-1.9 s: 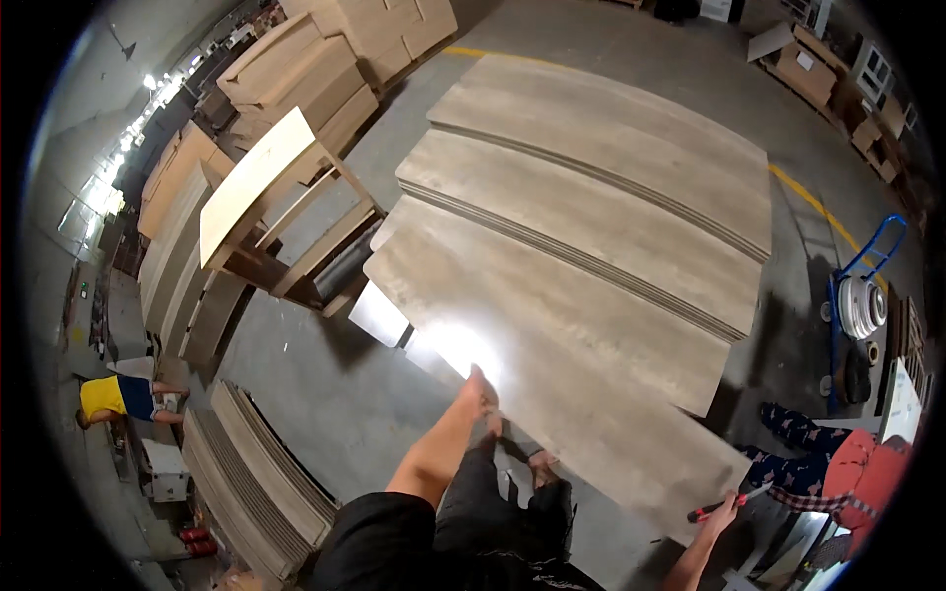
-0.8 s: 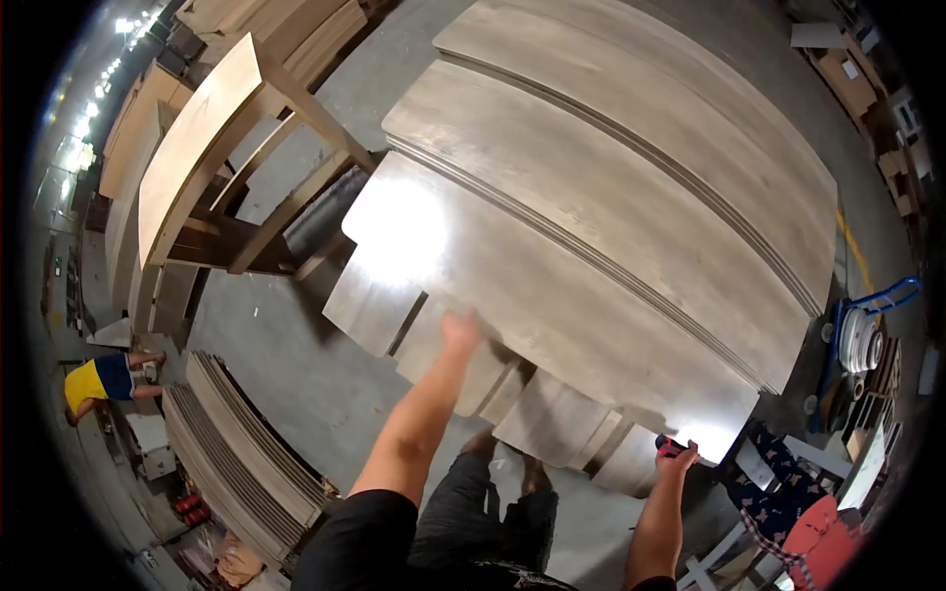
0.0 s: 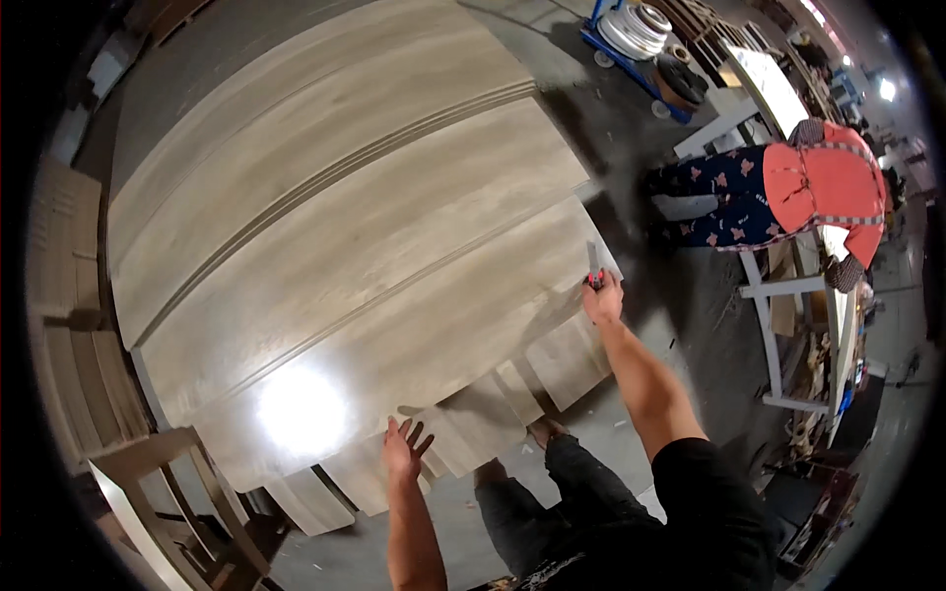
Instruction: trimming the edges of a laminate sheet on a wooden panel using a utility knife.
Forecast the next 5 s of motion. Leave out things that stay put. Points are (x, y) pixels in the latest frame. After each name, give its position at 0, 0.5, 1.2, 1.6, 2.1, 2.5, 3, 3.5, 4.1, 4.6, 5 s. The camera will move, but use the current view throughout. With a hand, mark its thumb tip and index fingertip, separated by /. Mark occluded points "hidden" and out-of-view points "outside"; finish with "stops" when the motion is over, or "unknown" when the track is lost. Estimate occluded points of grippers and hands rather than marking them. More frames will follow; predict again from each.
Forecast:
wood-grain laminate panel: (421, 340) (436, 323) (369, 333) (369, 333) (369, 333) (369, 333) hidden hidden hidden hidden hidden
red and black utility knife: (596, 275) (601, 260) (589, 260) (610, 352) (590, 426) (523, 479) outside outside outside outside outside
left hand: (389, 419)/(398, 419) (381, 410)/(387, 411) (487, 393)/(482, 395) (524, 502)/(518, 496) (622, 538)/(612, 538) (621, 535)/(618, 532) (604, 572)/(604, 566) outside outside outside outside
right hand: (585, 282)/(605, 266) (593, 261)/(601, 261) (583, 264)/(590, 262) (607, 355)/(609, 353) (589, 435)/(584, 428) (535, 481)/(529, 478) outside outside outside outside outside

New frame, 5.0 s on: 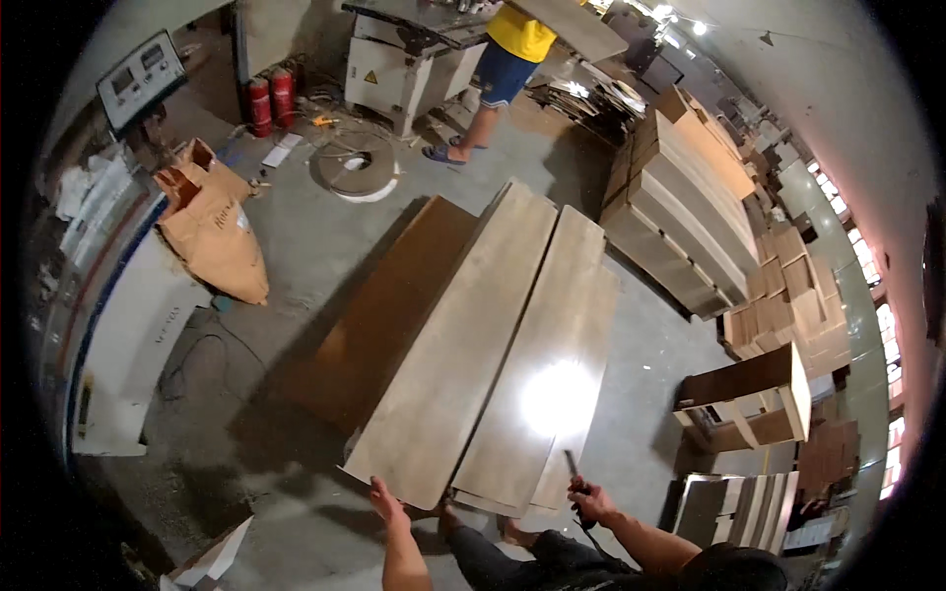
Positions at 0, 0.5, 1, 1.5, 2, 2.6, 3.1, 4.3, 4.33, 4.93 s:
wood-grain laminate panel: (451, 340) (472, 509) outside outside outside outside outside outside stops
red and black utility knife: (578, 486) (538, 458) (553, 499) outside outside outside outside outside outside hidden
left hand: (376, 479)/(383, 485) outside outside outside outside outside outside outside outside outside
right hand: (569, 494)/(569, 490) (533, 445)/(524, 449) (535, 488)/(526, 503) outside outside outside outside outside outside unknown

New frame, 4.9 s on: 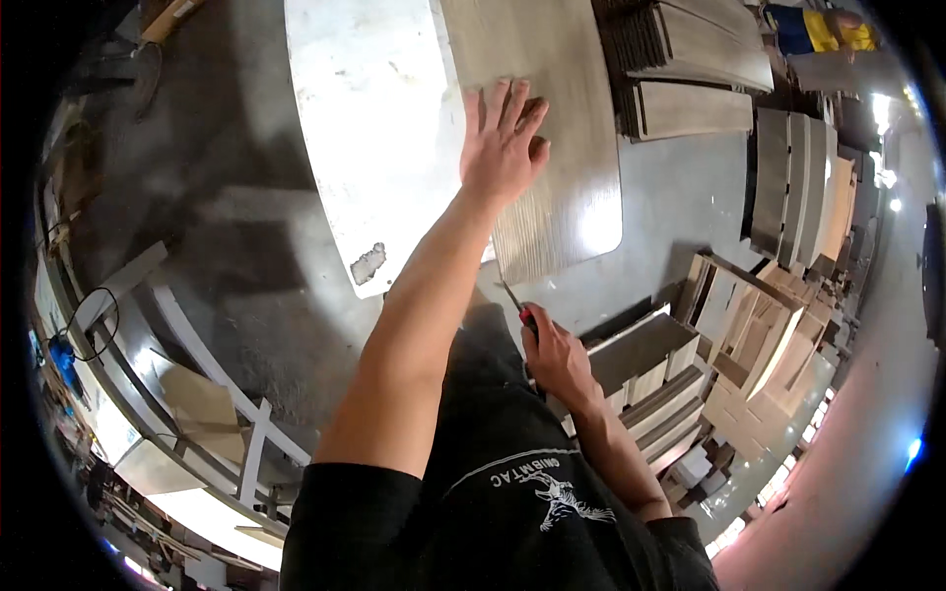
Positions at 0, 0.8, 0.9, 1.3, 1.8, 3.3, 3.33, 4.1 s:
red and black utility knife: (525, 313) (519, 313) (520, 313) (517, 307) (513, 334) (520, 382) (520, 382) (521, 372)
right hand: (527, 330)/(530, 305) (521, 328)/(527, 305) (521, 327)/(526, 305) (518, 323)/(523, 300) (512, 346)/(519, 333) (514, 387)/(510, 376) (514, 388)/(510, 377) (514, 378)/(510, 366)

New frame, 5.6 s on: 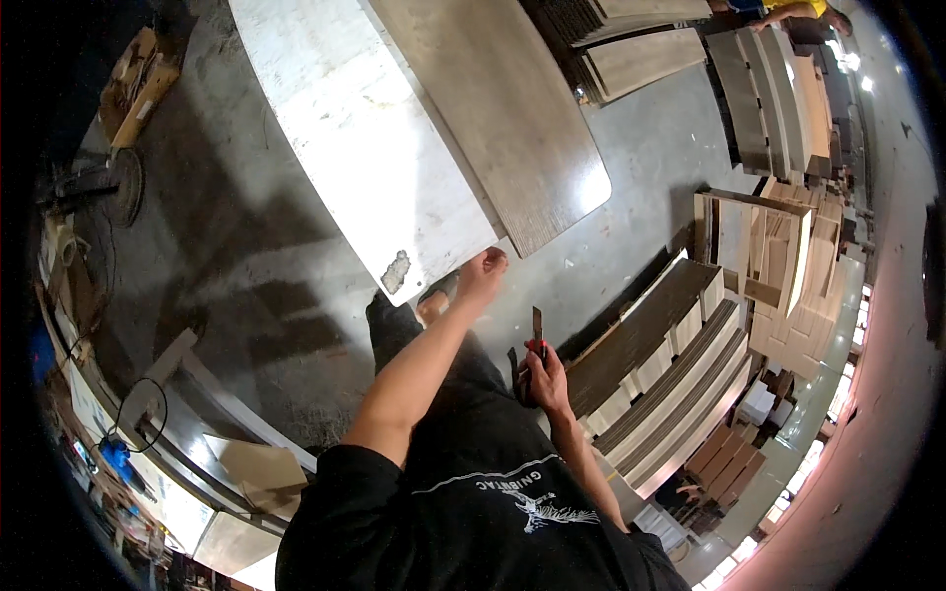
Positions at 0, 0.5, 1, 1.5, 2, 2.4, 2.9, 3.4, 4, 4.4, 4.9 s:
red and black utility knife: (537, 344) (538, 345) (537, 346) (534, 344) (527, 342) (512, 345) (522, 283) (513, 276) stops
left hand: (509, 256)/(506, 256) (522, 260)/(515, 261) (522, 259)/(517, 261) (523, 262)/(519, 261) (485, 265)/(485, 276) (538, 218)/(532, 212) (533, 150)/(535, 113) stops
right hand: (532, 350)/(526, 345) (531, 353)/(527, 345) (530, 352)/(525, 344) (528, 350)/(523, 343) (518, 351)/(516, 340) (509, 350)/(498, 352) (518, 286)/(525, 282) (510, 279)/(518, 279) stops

